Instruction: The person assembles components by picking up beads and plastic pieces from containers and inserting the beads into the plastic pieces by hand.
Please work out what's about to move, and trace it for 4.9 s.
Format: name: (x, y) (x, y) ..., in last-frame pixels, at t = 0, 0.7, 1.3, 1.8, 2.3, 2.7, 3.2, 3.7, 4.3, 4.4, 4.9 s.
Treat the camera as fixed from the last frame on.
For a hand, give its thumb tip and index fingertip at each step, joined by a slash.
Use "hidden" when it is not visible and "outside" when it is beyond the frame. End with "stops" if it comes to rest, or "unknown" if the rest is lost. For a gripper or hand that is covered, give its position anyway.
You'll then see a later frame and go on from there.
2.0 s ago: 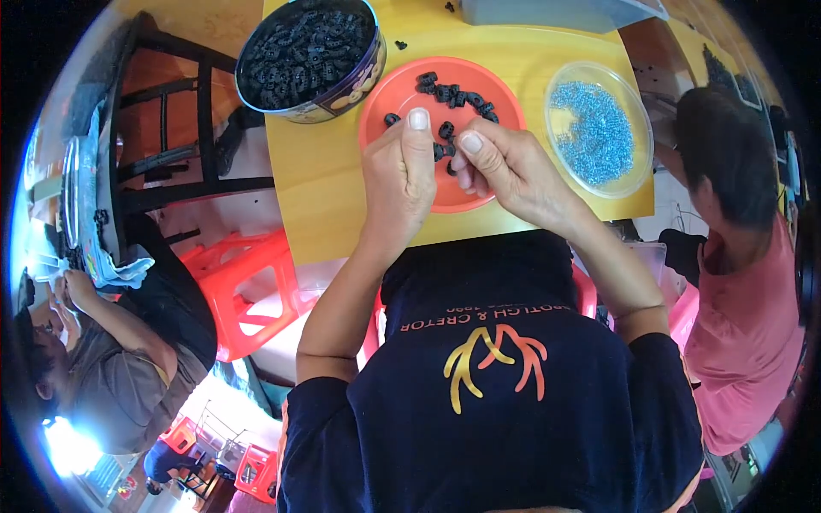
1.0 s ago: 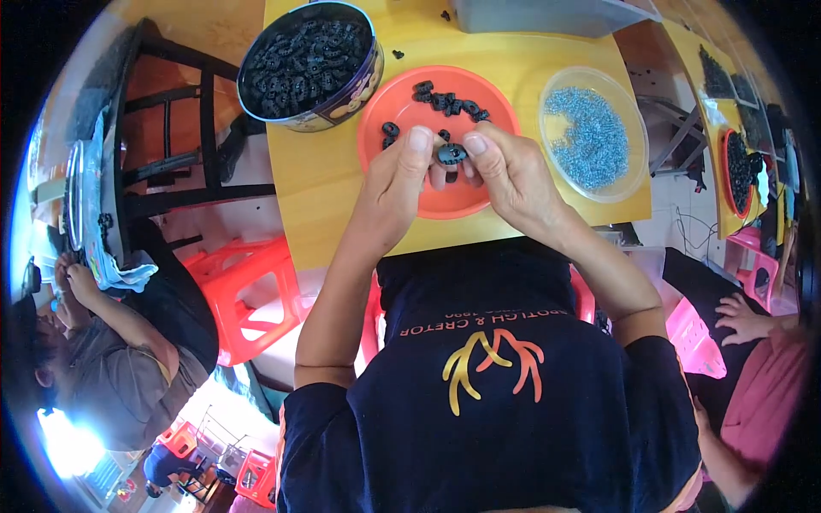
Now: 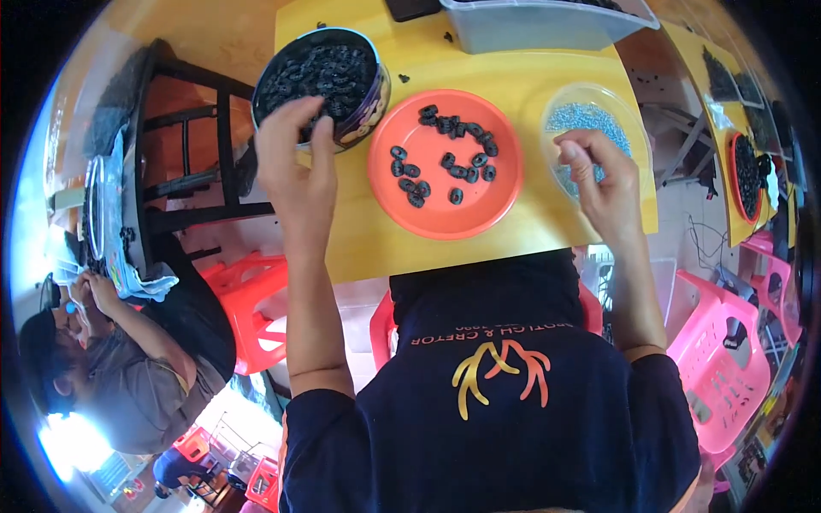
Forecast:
black oval plastic piece: hidden hidden hidden hidden (431, 155) (448, 180) (441, 183) (450, 187) (439, 182) (441, 183) (487, 173)
left hand: (327, 122)/(321, 105) (429, 153)/(428, 140) (423, 151)/(437, 137) (443, 172)/(449, 156) (427, 166)/(434, 152) (449, 188)/(450, 172) (442, 192)/(442, 178) (450, 195)/(450, 181) (441, 192)/(441, 174) (443, 192)/(442, 174) (488, 183)/(491, 161)
right hand: (565, 147)/(563, 143) (594, 154)/(591, 152) (568, 159)/(569, 156) (607, 148)/(604, 142) (614, 150)/(617, 143) (562, 139)/(562, 134) (573, 144)/(571, 136) (563, 155)/(564, 149) (557, 151)/(561, 146) (558, 148)/(561, 142) (585, 125)/(572, 113)

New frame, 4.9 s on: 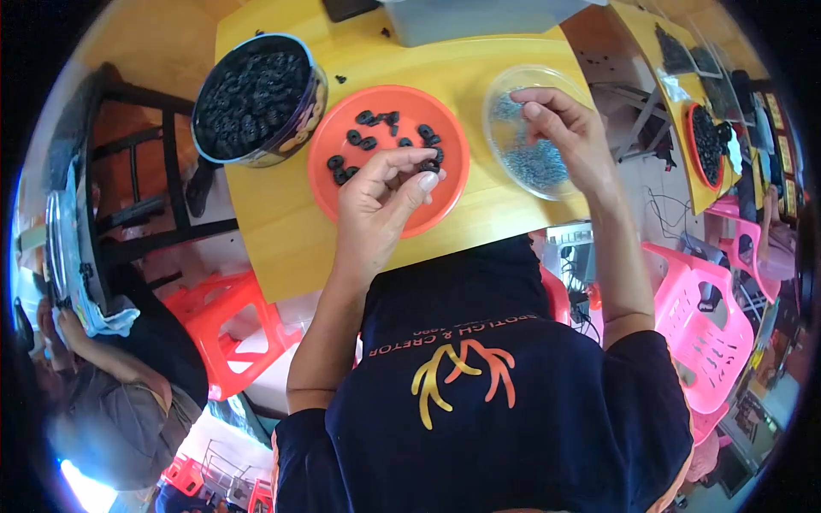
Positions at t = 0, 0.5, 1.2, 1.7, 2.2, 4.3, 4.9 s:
black oval plastic piece: (428, 167) (467, 164) (432, 182) (435, 185) (428, 194) (419, 158) (411, 156)
small black plastic insert: (394, 131) (394, 131) (394, 131) (394, 131) (394, 131) (432, 153) (424, 154)
tiny silvery-blue bead: hidden (478, 155) (441, 174) (450, 180) hidden hidden hidden
left hand: (430, 176)/(431, 154) (469, 175)/(466, 158) (434, 193)/(432, 179) (436, 194)/(430, 179) (429, 203)/(422, 188) (424, 170)/(417, 153) (415, 168)/(409, 149)
right hand: (529, 107)/(515, 96) (490, 154)/(476, 142) (455, 184)/(448, 170) (465, 179)/(455, 165) (445, 201)/(435, 182) (443, 159)/(431, 143) (434, 158)/(429, 143)

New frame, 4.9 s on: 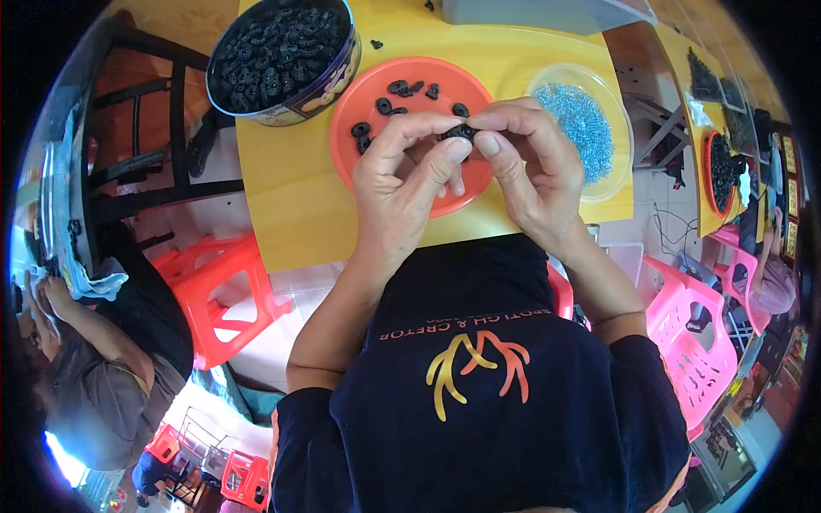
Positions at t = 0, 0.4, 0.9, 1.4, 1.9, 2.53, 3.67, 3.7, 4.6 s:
black oval plastic piece: (457, 133) (457, 138) (448, 149) (454, 168) (446, 171) (459, 181) (436, 177) (428, 171) hidden
small black plastic insert: (471, 133) (473, 135) (461, 149) hidden hidden hidden hidden hidden hidden
left hand: (459, 147)/(456, 125) (454, 150)/(449, 128) (448, 163)/(442, 137) (447, 178)/(445, 155) (442, 180)/(437, 159) (456, 194)/(460, 174) (417, 177)/(421, 163) (407, 170)/(412, 157) (429, 129)/(442, 119)
right hand: (482, 139)/(478, 123) (487, 140)/(481, 127) (474, 152)/(477, 140) (478, 173)/(483, 163) (471, 169)/(469, 168) (474, 203)/(493, 196) (446, 194)/(455, 181) (448, 196)/(454, 179) (592, 149)/(589, 139)

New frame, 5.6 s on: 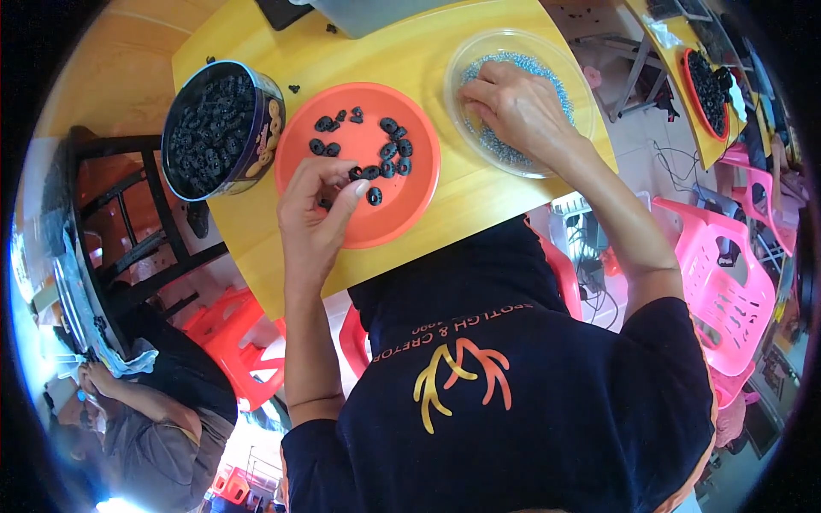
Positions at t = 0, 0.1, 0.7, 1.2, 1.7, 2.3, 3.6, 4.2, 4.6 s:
black oval plastic piece: (355, 173) (360, 174) (308, 185) (325, 177) (383, 161) (400, 207) (318, 195) (338, 164) (353, 160)
small black plastic insert: (357, 115) (357, 115) (357, 115) (357, 115) (357, 115) (357, 115) (357, 123) (362, 136) (358, 142)
left hand: (360, 185)/(351, 170) (365, 187)/(357, 169) (301, 191)/(296, 171) (304, 183)/(312, 167) (389, 176)/(374, 151) (409, 220)/(401, 195) (323, 205)/(311, 188) (343, 176)/(329, 156) (356, 174)/(340, 153)
right hand: (479, 104)/(474, 94) (480, 106)/(477, 97) (475, 117)/(479, 108) (480, 113)/(475, 104) (461, 135)/(447, 122) (412, 207)/(411, 192) (367, 125)/(355, 113) (378, 128)/(352, 122) (374, 138)/(352, 125)

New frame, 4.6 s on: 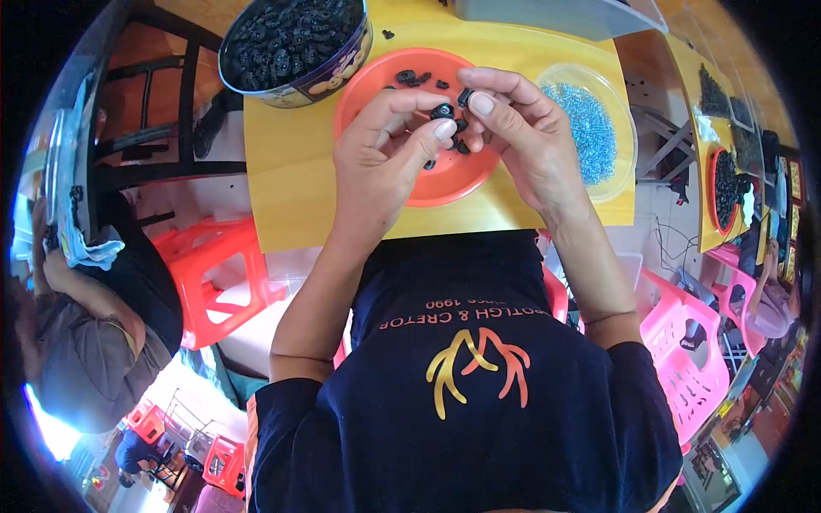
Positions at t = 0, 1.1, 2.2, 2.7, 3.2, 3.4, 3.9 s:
black oval plastic piece: (443, 113) (434, 115) (441, 133) (434, 161) (448, 164) (453, 159) (452, 174)
small black plastic insert: (466, 97) (449, 110) (454, 130) hidden hidden hidden hidden
left hand: (443, 126)/(437, 101) (435, 125)/(431, 105) (434, 147)/(436, 124) (430, 169)/(429, 150) (442, 177)/(445, 163) (445, 172)/(448, 154) (440, 183)/(449, 174)
right hand: (481, 101)/(461, 82) (459, 122)/(453, 99) (463, 135)/(464, 123) (458, 164)/(464, 158) (460, 167)/(465, 160) (471, 156)/(476, 158) (457, 192)/(481, 179)

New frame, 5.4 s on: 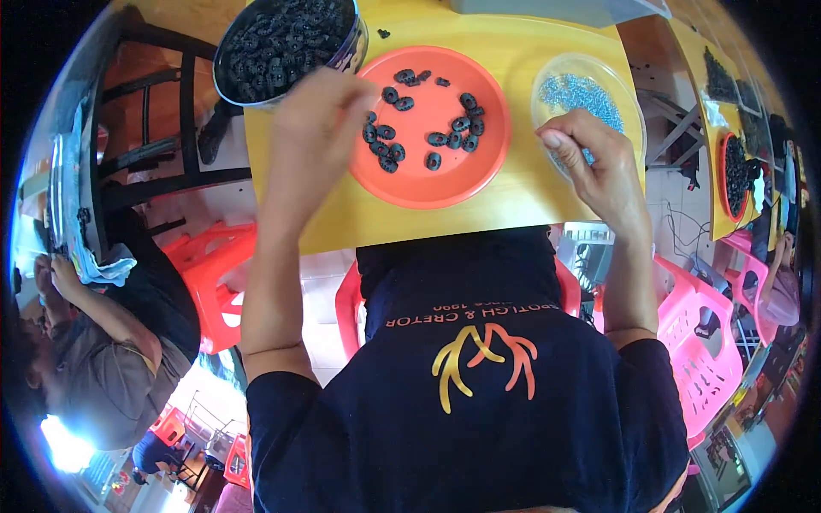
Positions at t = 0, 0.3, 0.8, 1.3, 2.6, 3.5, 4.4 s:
black oval plastic piece: (434, 162) (436, 160) (426, 157) (435, 156) (468, 144) hidden (399, 141)
left hand: (366, 106)/(365, 93) (434, 166)/(426, 157) (424, 165)/(429, 151) (426, 164)/(433, 148) (449, 149)/(457, 132) unknown
right hand: (547, 138)/(552, 132) (578, 129)/(578, 126) (608, 126)/(609, 117) (558, 129)/(560, 123) (492, 138)/(480, 124) (452, 79)/(457, 70) (452, 85)/(448, 74)

